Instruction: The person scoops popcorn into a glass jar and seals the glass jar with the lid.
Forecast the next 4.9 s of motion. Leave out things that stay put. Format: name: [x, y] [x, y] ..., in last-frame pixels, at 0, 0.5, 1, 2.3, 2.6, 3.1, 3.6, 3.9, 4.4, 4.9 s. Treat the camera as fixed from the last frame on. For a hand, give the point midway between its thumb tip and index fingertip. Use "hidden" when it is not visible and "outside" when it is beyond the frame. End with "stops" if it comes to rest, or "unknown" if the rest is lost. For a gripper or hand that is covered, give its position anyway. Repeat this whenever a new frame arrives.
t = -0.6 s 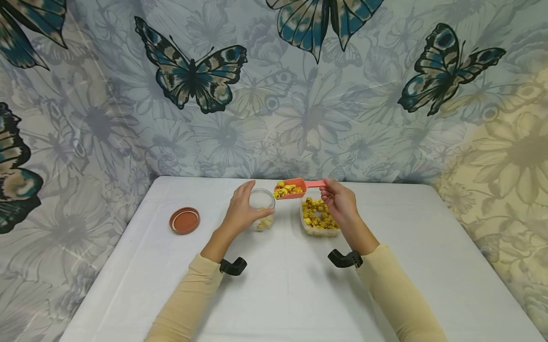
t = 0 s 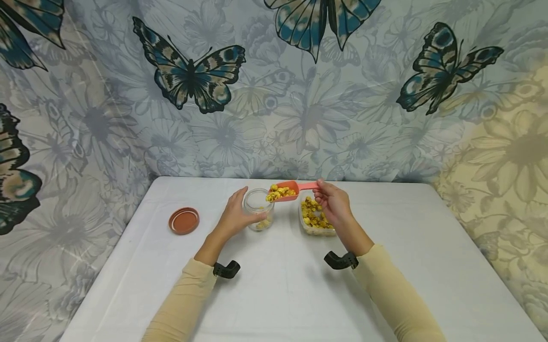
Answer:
pink plastic scoop: [289, 190] [288, 191] [287, 189] [279, 185] [279, 185] [283, 187] [284, 187] [283, 188] [287, 188] [291, 186]
right hand: [325, 181] [324, 182] [323, 180] [308, 166] [307, 166] [315, 169] [319, 173] [318, 174] [321, 173] [326, 172]

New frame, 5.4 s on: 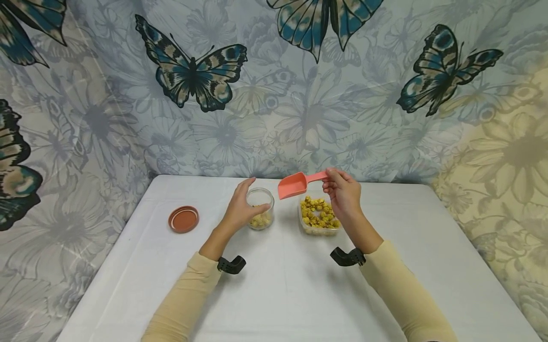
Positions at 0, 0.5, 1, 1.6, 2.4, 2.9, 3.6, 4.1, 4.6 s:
pink plastic scoop: [298, 183] [313, 179] [323, 182] [331, 186] [340, 195] [342, 201] [337, 207] [337, 209] [334, 213]
left hand: [270, 191] [280, 191] [293, 195] [305, 204] [315, 214] stops
right hand: [335, 168] [351, 164] [361, 164] [365, 168] [370, 174] [361, 181] [354, 186] [360, 188] [362, 195]

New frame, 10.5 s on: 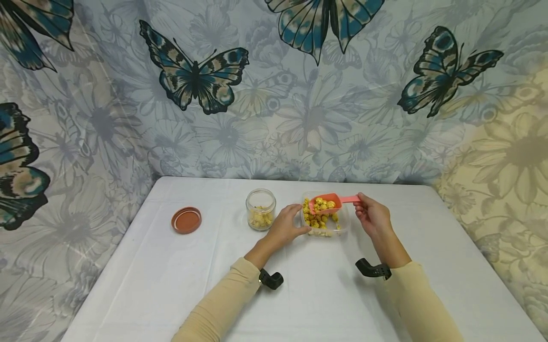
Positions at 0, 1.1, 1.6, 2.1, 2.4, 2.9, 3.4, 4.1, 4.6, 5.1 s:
pink plastic scoop: [330, 202] [328, 197] [325, 193] [318, 190] [313, 190] [305, 189] [297, 190] [291, 190] [287, 186] [285, 183]
left hand: [315, 217] [313, 207] [309, 201] [298, 195] [290, 193] [277, 193] [268, 196] [266, 204] stops
right hand: [367, 194] [363, 187] [361, 184] [354, 182] [351, 181] [342, 182] [334, 182] [327, 179] [318, 170] [311, 163]

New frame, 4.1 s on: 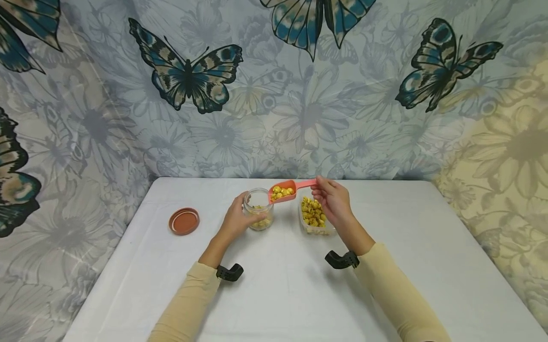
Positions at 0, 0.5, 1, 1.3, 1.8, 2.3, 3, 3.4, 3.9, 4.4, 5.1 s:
pink plastic scoop: [289, 189] [284, 185] [281, 182] [279, 182] [281, 182] [280, 183] [280, 184] [282, 185] [287, 182] [298, 178] [316, 178]
left hand: [264, 203] [264, 203] [264, 203] [265, 203] [264, 203] [263, 203] [263, 204] [262, 203] [264, 199] [268, 195] [283, 195]
right hand: [324, 177] [316, 168] [308, 162] [302, 162] [307, 162] [309, 162] [310, 164] [313, 164] [320, 163] [334, 159] [353, 159]

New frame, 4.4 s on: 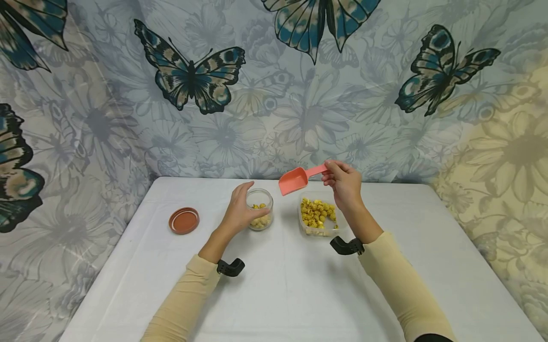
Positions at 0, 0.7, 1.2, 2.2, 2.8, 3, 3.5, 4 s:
pink plastic scoop: [299, 179] [316, 179] [327, 183] [336, 192] [341, 199] [337, 197] [331, 198] [330, 210]
left hand: [269, 195] [283, 196] [296, 200] [310, 213] [313, 216] stops
right hand: [334, 161] [352, 161] [363, 164] [367, 172] [363, 177] [357, 179] [353, 178] [354, 189]

